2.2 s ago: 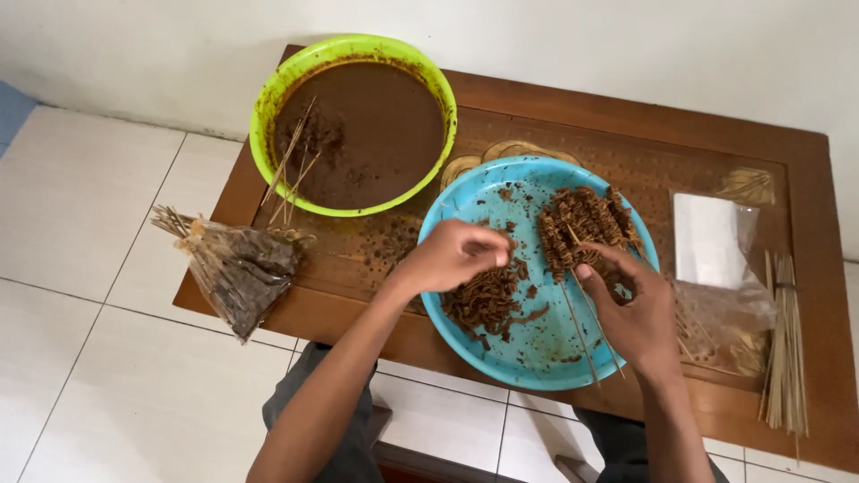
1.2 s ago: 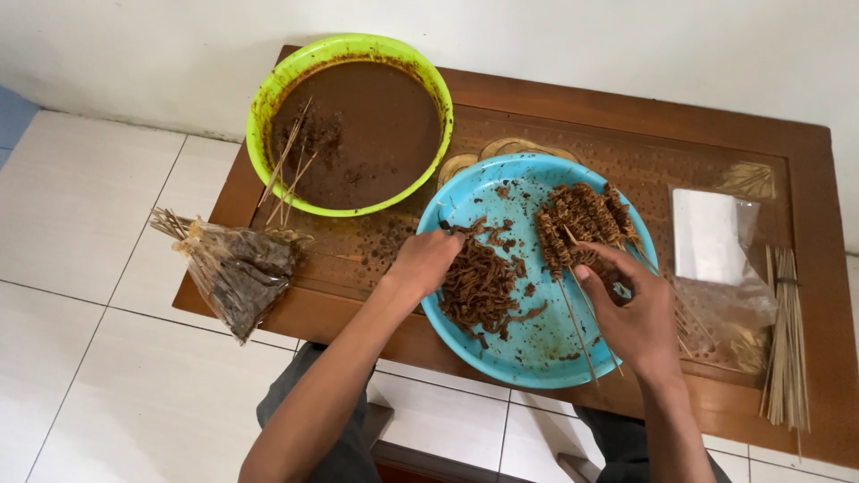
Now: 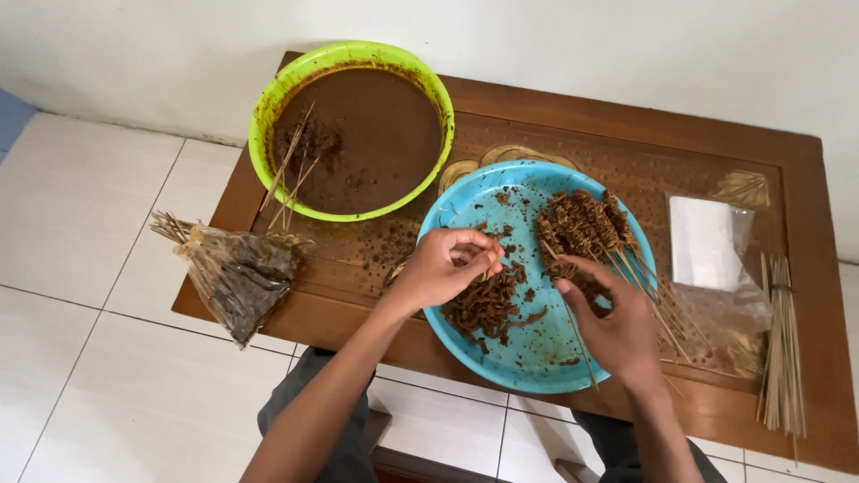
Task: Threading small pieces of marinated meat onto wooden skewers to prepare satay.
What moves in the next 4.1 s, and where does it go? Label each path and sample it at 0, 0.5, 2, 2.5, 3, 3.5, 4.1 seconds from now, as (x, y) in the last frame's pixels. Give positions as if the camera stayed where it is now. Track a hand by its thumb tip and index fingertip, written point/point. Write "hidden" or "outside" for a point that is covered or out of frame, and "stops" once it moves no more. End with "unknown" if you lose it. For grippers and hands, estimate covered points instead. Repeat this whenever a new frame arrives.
wooden skewer with threaded meat: (599, 301) (589, 316) (596, 315) (592, 324) (594, 327) (597, 330) (588, 337)
strip of marinated meat: (491, 258) (512, 256) (528, 264) (517, 272) (515, 281) (515, 284) (526, 278)
left hand: (494, 258)/(499, 255) (503, 257)/(506, 255) (515, 273)/(517, 266) (502, 269)/(509, 265) (505, 276)/(512, 272) (504, 277)/(512, 274) (519, 285)/(520, 275)
right hand: (564, 283)/(563, 258) (537, 290)/(531, 264) (548, 294)/(554, 257) (548, 304)/(541, 282) (542, 313)/(535, 288) (544, 313)/(534, 288) (537, 305)/(540, 275)

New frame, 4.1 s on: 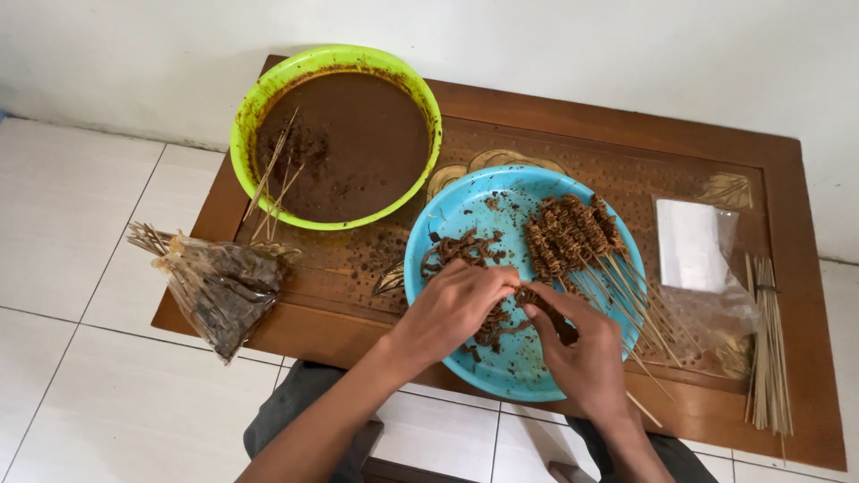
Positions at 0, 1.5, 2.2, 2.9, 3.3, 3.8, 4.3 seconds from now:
left hand: (510, 292)/(510, 283) (492, 270)/(494, 274) (504, 292)/(498, 291) (506, 288)/(503, 281) (502, 289)/(506, 288) (505, 294)/(514, 287) (489, 275)/(503, 271)
right hand: (528, 313)/(530, 283) (536, 316)/(529, 289) (529, 325)/(521, 299) (537, 315)/(532, 286) (532, 314)/(527, 287) (539, 309)/(542, 279) (540, 315)/(534, 287)

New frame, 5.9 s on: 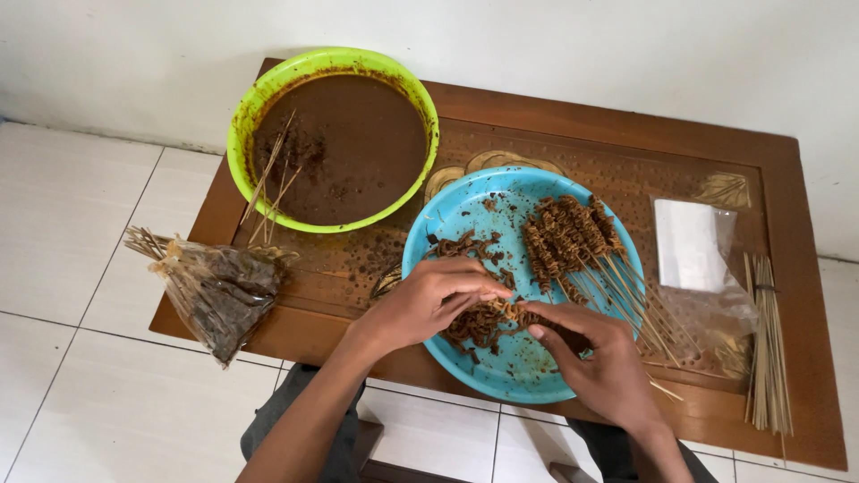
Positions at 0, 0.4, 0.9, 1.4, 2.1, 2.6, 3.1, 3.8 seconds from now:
wooden skewer with threaded meat: (588, 349) (589, 348) (603, 326) (606, 325) (601, 330) (597, 337) (593, 342) (595, 345)
strip of marinated meat: (506, 307) (508, 312) (525, 283) (526, 285) (521, 286) stops
left hand: (485, 301)/(512, 291) (506, 307)/(518, 297) (501, 298)/(513, 292) (505, 300)/(514, 307) (501, 290)/(502, 283) stops
right hand: (529, 332)/(521, 306) (532, 335)/(522, 310) (556, 309)/(549, 282) (558, 309)/(551, 283) (552, 319)/(545, 293) (546, 326)/(539, 298) (542, 327)/(534, 298) (541, 319)/(536, 294)

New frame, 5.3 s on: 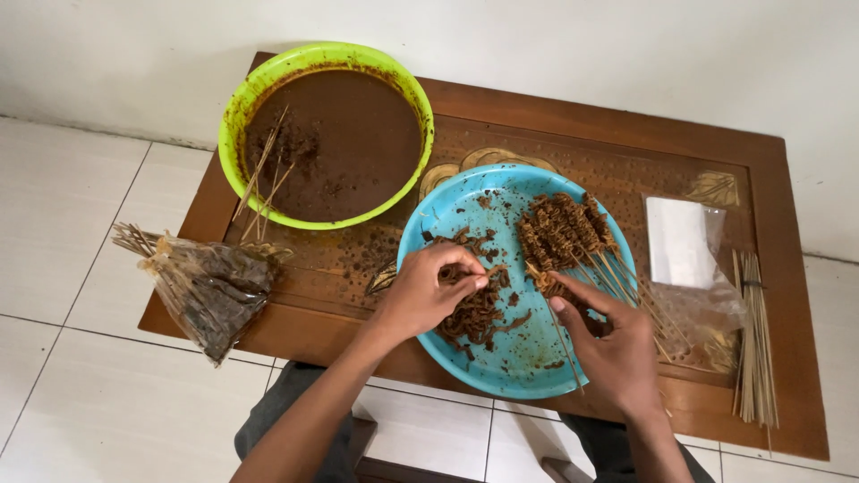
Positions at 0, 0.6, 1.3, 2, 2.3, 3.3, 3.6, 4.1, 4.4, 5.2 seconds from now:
wooden skewer with threaded meat: (595, 322) (585, 336) (582, 342) (576, 344) (576, 344) (577, 338) (580, 335) (586, 342) (589, 344) (581, 349)
strip of marinated meat: (494, 274) (507, 274) (510, 283) (516, 286) (516, 282) (524, 278) (526, 278) (521, 286) (513, 293) (508, 311)
left hand: (487, 282)/(481, 278) (489, 269)/(494, 266) (497, 278)/(505, 270) (511, 294)/(506, 263) (502, 288)/(512, 264) (521, 304)/(515, 277) (509, 292)/(516, 279) (506, 293)/(507, 290) (492, 290)/(506, 292) (499, 298)/(499, 305)
right hand: (555, 302)/(554, 275) (538, 312)/(535, 283) (534, 313)/(532, 285) (533, 314)/(533, 285) (533, 315)/(533, 283) (535, 312)/(553, 269) (540, 309)/(552, 274) (537, 317)/(541, 285) (536, 321)/(536, 296) (528, 339)/(521, 310)

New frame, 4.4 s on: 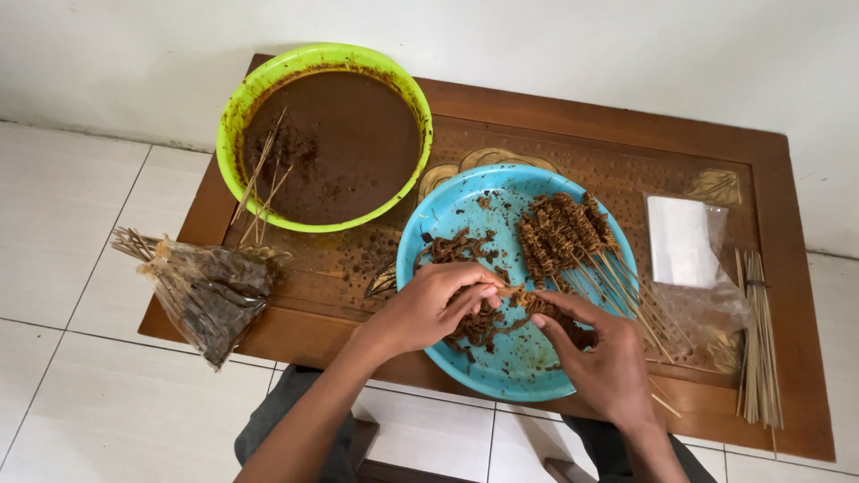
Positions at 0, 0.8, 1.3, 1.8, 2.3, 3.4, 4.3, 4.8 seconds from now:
strip of marinated meat: (511, 293) (506, 310) (503, 311) (504, 298) (516, 287) (508, 304) (514, 294) (517, 283)
left hand: (490, 289)/(504, 291) (498, 298)/(498, 304) (499, 287)/(489, 312) (489, 303)/(485, 300) (505, 294)/(507, 285) (497, 297)/(504, 295) stops
right hand: (535, 320)/(535, 295) (527, 338)/(520, 310) (531, 336)/(525, 311) (528, 324)/(529, 297) (533, 317)/(542, 290) (531, 334)/(529, 302) (534, 321)/(536, 297) (534, 319)/(544, 290)

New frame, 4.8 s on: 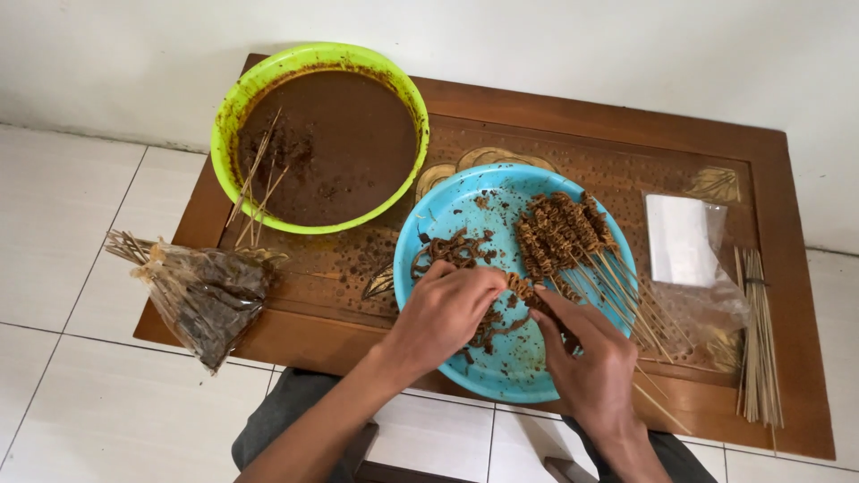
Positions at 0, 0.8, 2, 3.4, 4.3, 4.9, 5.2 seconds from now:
wooden skewer with threaded meat: (585, 342) (584, 340) (586, 353) (583, 346) (584, 349) (589, 348) (585, 361)
strip of marinated meat: (515, 283) (516, 281) (507, 331) (512, 286) (513, 291) (506, 311) (504, 346)
left hand: (499, 290)/(498, 294) (493, 287)/(502, 278) (491, 327)/(497, 329) (501, 295)/(499, 290) (499, 300)/(502, 295) (493, 303)/(498, 302) (487, 342)/(495, 334)
right hand: (532, 318)/(542, 290) (537, 317)/(544, 287) (537, 352)/(528, 325) (536, 320)/(541, 292) (534, 325)/(542, 294) (531, 340)/(528, 311) (532, 365)/(520, 343)

